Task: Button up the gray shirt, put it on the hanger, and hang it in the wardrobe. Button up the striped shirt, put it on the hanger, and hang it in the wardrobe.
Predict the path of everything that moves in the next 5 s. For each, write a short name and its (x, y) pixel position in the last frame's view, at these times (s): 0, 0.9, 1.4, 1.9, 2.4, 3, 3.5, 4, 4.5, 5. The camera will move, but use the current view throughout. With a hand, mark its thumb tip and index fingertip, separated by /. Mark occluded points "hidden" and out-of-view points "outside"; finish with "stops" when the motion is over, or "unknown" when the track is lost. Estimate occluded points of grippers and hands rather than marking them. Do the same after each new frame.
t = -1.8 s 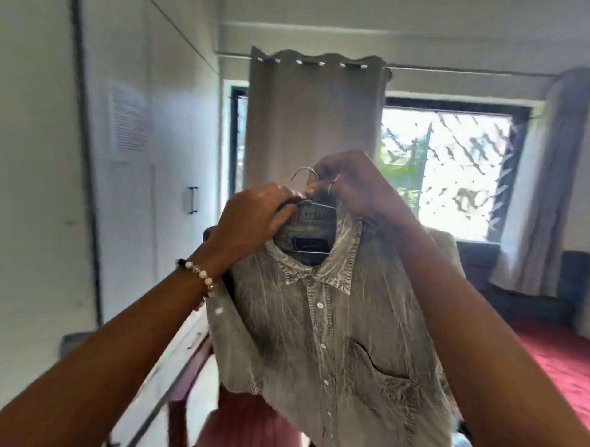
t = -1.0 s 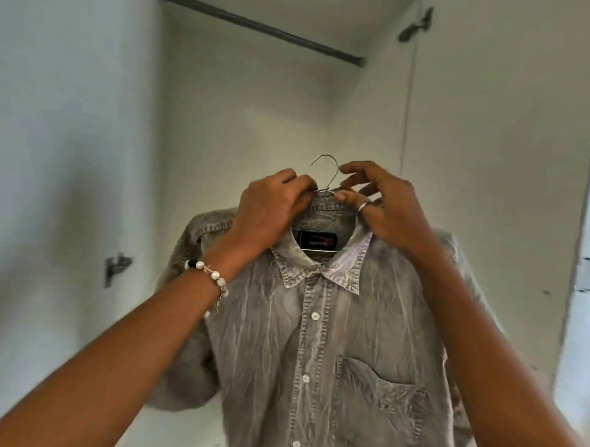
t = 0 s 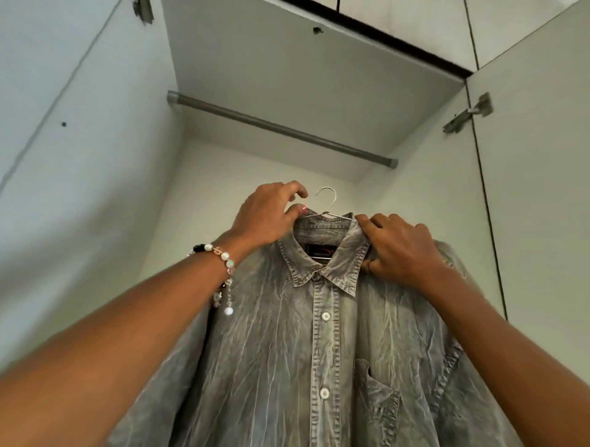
gray short-sleeved shirt: (323, 382) (375, 260) (367, 258) (373, 288) (375, 284) hidden hidden hidden hidden hidden
metal wire hanger: (325, 212) (381, 174) (372, 178) (368, 181) hidden hidden hidden hidden hidden hidden
left hand: (305, 206)/(306, 194) (339, 213)/(339, 202) (341, 212)/(341, 202) (353, 257)/(353, 241) (418, 319)/(419, 298) unknown
right hand: (352, 257)/(357, 206) (400, 185)/(400, 174) (386, 183)/(385, 172) (398, 236)/(395, 228) (498, 317)/(505, 284) unknown

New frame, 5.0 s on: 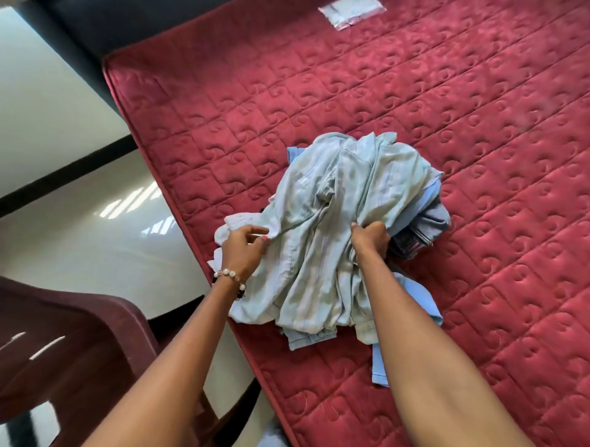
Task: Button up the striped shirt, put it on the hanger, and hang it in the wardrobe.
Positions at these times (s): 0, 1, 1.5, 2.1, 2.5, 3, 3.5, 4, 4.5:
pale green striped shirt: (323, 230) (330, 258) (397, 431) outside hidden hidden hidden outside outside
left hand: (264, 240)/(268, 233) (398, 384)/(392, 368) (471, 428)/(417, 402) unknown
right hand: (353, 221)/(362, 230) (375, 255)/(370, 254) outside outside unknown

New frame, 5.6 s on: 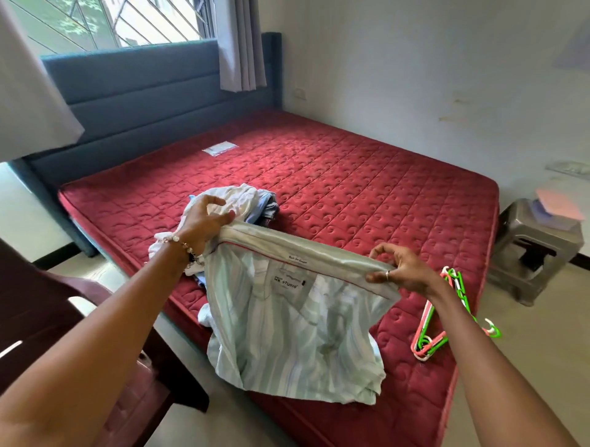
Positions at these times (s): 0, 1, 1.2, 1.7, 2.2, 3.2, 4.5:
pale green striped shirt: (293, 327) (305, 323) (305, 325) (324, 268) (330, 248) (326, 275) (313, 295)
left hand: (236, 212)/(227, 205) (237, 233)/(232, 232) (254, 234)/(254, 242) (303, 121)/(305, 123) (324, 166)/(312, 144) (291, 328)/(291, 328) (222, 348)/(223, 341)
right hand: (363, 280)/(371, 261) (393, 235)/(399, 239) (374, 242)/(385, 257) (440, 133)/(452, 148) (388, 172)/(398, 155) (377, 336)/(388, 329) (323, 393)/(330, 389)

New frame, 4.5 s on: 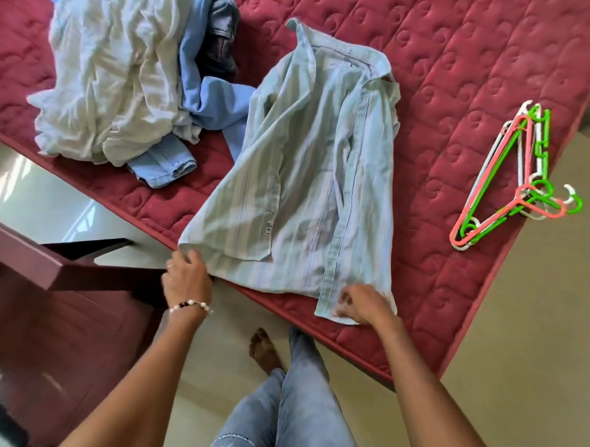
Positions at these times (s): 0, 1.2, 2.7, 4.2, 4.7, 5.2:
left hand: (192, 278)/(191, 268) (285, 269)/(286, 265) (302, 248)/(297, 256) (303, 226)/(297, 230) (311, 216)/(305, 231) (307, 222)/(307, 225)
right hand: (333, 312)/(342, 305) (314, 271)/(313, 272) (302, 261)/(303, 261) (311, 238)/(312, 228) (310, 233)/(310, 230) (308, 231)/(310, 230)

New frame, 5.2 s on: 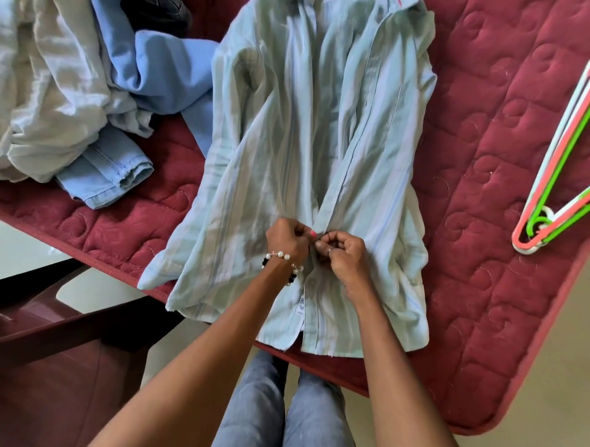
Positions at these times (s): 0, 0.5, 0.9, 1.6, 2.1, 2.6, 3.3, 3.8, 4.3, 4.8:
pale green striped shirt: (313, 175) (317, 170) (317, 168) (316, 170) (315, 170) (314, 172) (313, 197) (310, 207) stops
left hand: (312, 233)/(312, 238) (322, 189)/(326, 188) (315, 192)/(313, 193) (316, 189)/(314, 203) (322, 184)/(317, 198) (301, 192)/(301, 197) (226, 332)/(250, 291) (217, 329)/(231, 285) (209, 322)/(220, 285) (206, 306)/(211, 303)
right hand: (314, 245)/(317, 246) (332, 208)/(332, 198) (336, 210)/(333, 213) (326, 203)/(323, 208) (319, 196)/(322, 197) (336, 205)/(330, 203) (370, 358)/(374, 332) (374, 332)/(382, 316) (394, 342)/(402, 326) (358, 348)/(369, 334)

